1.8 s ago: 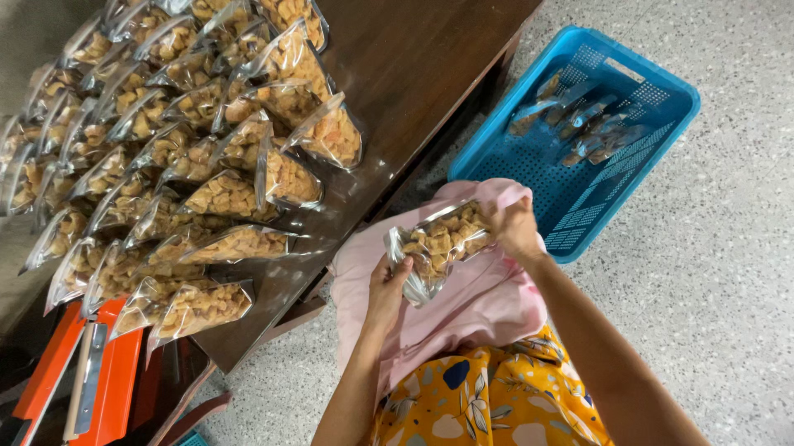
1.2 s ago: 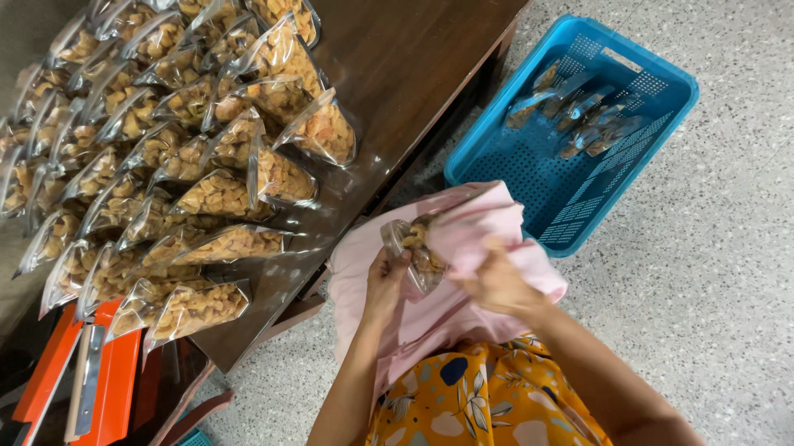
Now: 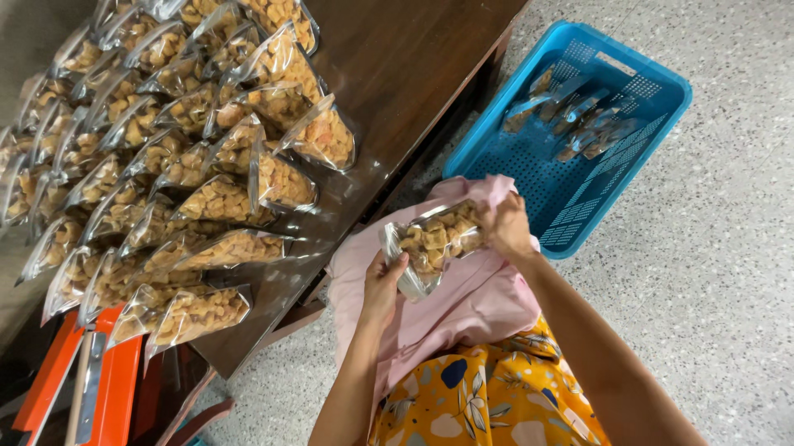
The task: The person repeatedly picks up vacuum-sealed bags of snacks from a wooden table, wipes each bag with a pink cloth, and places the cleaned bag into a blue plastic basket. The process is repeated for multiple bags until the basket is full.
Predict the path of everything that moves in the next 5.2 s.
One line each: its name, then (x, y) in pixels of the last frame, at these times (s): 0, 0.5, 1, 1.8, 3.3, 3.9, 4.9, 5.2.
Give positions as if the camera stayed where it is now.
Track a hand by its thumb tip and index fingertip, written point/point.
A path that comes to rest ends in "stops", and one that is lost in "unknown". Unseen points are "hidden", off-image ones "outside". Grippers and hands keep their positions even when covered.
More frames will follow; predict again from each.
pink cloth: (453, 295) (463, 288) (459, 299) (461, 294) (465, 311) (458, 304) (481, 283) (478, 289)
clear foil-backed snack bag: (437, 243) (426, 250) (447, 249) (451, 251) (435, 277) (433, 260) (439, 267) (439, 262)
left hand: (405, 255)/(405, 244) (420, 273)/(420, 269) (410, 279)/(416, 274) (412, 281)/(417, 277) (437, 224)/(437, 218) (436, 211)/(434, 208) (469, 211)/(439, 203) (465, 217)/(439, 204)
right hand: (484, 211)/(488, 204) (518, 262)/(517, 234) (508, 198)/(496, 201) (528, 201)/(516, 197) (494, 272)/(489, 258) (493, 265)/(492, 254) (558, 216)/(563, 219) (579, 211)/(571, 205)

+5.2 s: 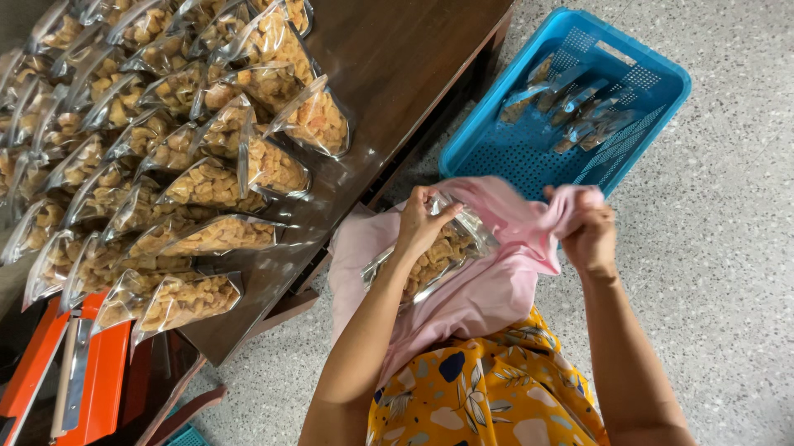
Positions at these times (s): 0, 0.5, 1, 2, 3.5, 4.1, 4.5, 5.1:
pink cloth: (474, 279) (455, 297) (456, 297) (449, 285) (425, 288) stops
clear foil-backed snack bag: (434, 254) (426, 260) (435, 260) (416, 268) outside stops
clear foil-backed snack bag: (579, 130) (579, 130) (579, 130) (579, 130) (579, 130) (579, 130) (577, 133) (490, 111)
left hand: (461, 208)/(435, 195) (458, 213)/(441, 196) (448, 205)/(448, 200) (446, 224)/(446, 217) (398, 15)/outside (493, 206)/(493, 199) (486, 205)/(484, 198) (472, 153)/(443, 142)
right hand: (576, 203)/(569, 198) (466, 223)/(473, 209) (460, 213)/(456, 203) (497, 230)/(500, 222) (519, 190)/(520, 190) (576, 163)/(583, 170) (581, 155)/(581, 157) (460, 202)/(461, 189)

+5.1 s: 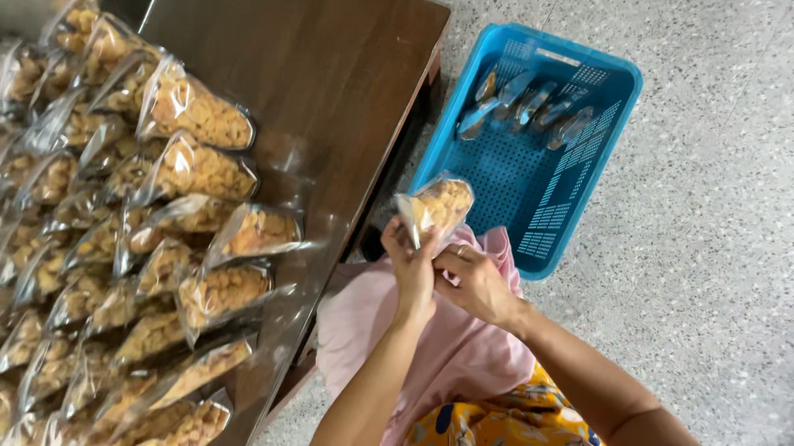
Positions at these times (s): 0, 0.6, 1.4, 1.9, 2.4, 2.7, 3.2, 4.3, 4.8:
pink cloth: (440, 337) (455, 335) (458, 326) (443, 337) (448, 316) (444, 330) (444, 320) (455, 331) (441, 311)
clear foil-backed snack bag: (437, 208) (396, 304) (420, 303) (411, 314) (386, 343) (406, 316) (386, 343) (398, 363) (399, 389)
left hand: (433, 229)/(402, 216) (338, 328)/(348, 307) (383, 324)/(389, 309) (387, 325)/(391, 317) (390, 328)/(394, 318) (385, 324)/(387, 314) (388, 329)/(391, 322) (387, 360)/(387, 366) (392, 360)/(389, 367)
right hand: (435, 281)/(433, 268) (490, 215)/(498, 222) (525, 303)/(501, 284) (460, 228)/(453, 223) (404, 329)/(403, 301) (452, 242)/(452, 230) (413, 342)/(407, 320) (428, 271)/(425, 258) (418, 352)/(413, 334)

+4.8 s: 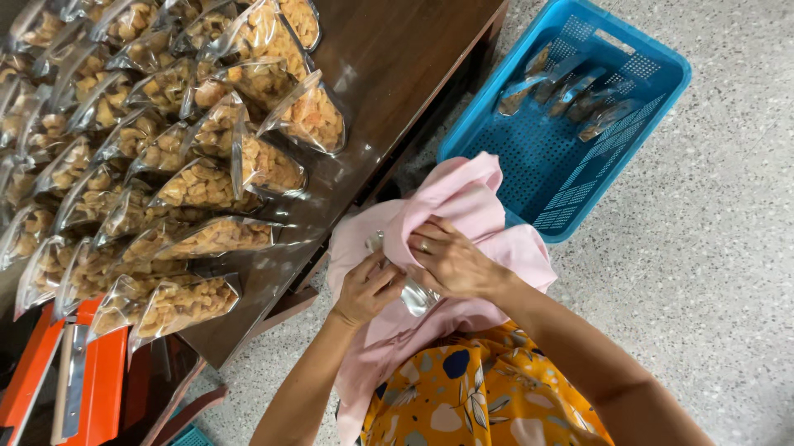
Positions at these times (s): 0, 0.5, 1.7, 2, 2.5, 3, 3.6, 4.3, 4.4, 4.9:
pink cloth: (447, 260) (463, 265) (452, 295) (456, 296) (455, 288) (460, 292) (455, 298) (456, 299) (457, 298) (453, 289)
clear foil-backed snack bag: (412, 279) (397, 262) (429, 256) (436, 261) (427, 255) (430, 258) (429, 257) (429, 261) (429, 260) (411, 266)
left hand: (402, 272)/(397, 276) (400, 266)/(399, 266) (439, 199)/(438, 196) (443, 207)/(445, 199) (446, 198)/(434, 192) (456, 210)/(439, 186) (445, 207)/(438, 188) (443, 199)/(441, 195) (443, 198)/(441, 195) (442, 213)/(441, 208)
right hand: (428, 269)/(427, 252) (548, 190)/(528, 182) (488, 253)/(491, 252) (462, 214)/(459, 209) (533, 236)/(532, 246) (514, 222)/(510, 206) (457, 215)/(460, 201) (475, 236)/(478, 234) (482, 243)/(483, 239) (505, 219)/(509, 213)

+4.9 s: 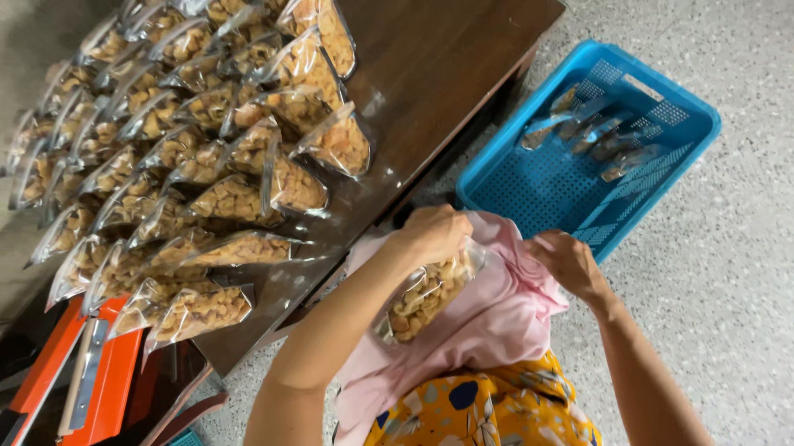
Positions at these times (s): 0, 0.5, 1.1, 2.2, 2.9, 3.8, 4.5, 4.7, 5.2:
pink cloth: (469, 316) (443, 297) (451, 304) (451, 304) (451, 304) (467, 276) (469, 308) (463, 285) (478, 299)
clear foil-backed snack bag: (429, 291) (376, 32) (346, 41) stops
clear foil-backed snack bag: (542, 130) (542, 130) (542, 130) (549, 133) (483, 174) (426, 283) (456, 259) (420, 284) (452, 259)
left hand: (464, 241)/(464, 235) (341, 20)/(353, 1) (414, 55)/(420, 31) (509, 136)/(511, 95) (425, 167)/(418, 180) (420, 290)/(424, 283) (411, 283)/(416, 277) (416, 288)/(419, 284) (409, 285)/(411, 276)
right hand: (527, 250)/(532, 244) (514, 238)/(521, 237) (534, 178)/(537, 179) (552, 150)/(548, 154) (549, 197)/(548, 194) (444, 302)/(449, 295) (558, 281)/(538, 270) (449, 301)/(451, 290) (584, 238)/(556, 247)

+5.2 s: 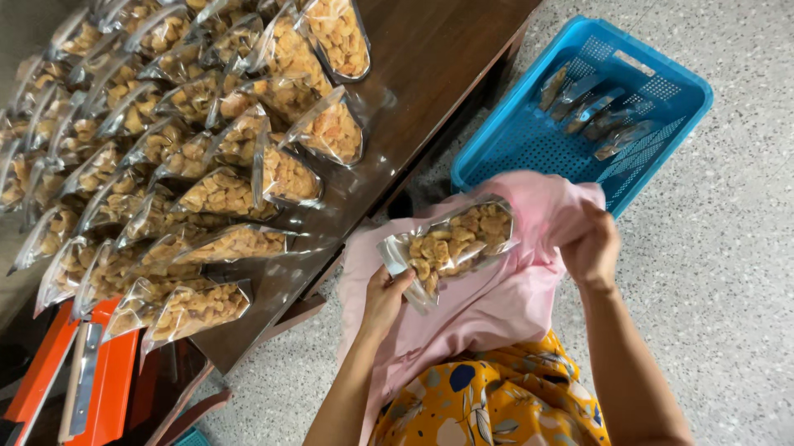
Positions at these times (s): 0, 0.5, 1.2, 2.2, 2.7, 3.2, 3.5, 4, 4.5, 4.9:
pink cloth: (478, 285) (453, 301) (454, 273) (468, 306) (475, 291) (457, 315) (461, 306) (462, 310) (477, 293) (473, 297)
clear foil-backed snack bag: (452, 245) (431, 254) (428, 289) (445, 273) (445, 288) (450, 268) (440, 258) (448, 263) stops
left hand: (411, 273)/(412, 265) (410, 266)/(412, 261) (413, 286)/(410, 286) (424, 276)/(420, 282) (463, 270)/(474, 260) (461, 220)/(463, 214) (446, 205)/(444, 202) (448, 213)/(450, 208) (484, 208)/(458, 197) (478, 216)/(460, 194)
right hand: (579, 219)/(552, 229) (464, 228)/(468, 219) (440, 290)/(441, 278) (472, 233)/(475, 221) (513, 259)/(509, 246) (478, 232)/(494, 234) (488, 252)/(504, 253) (468, 220)/(474, 215) (570, 241)/(554, 237) (519, 240)/(517, 222)

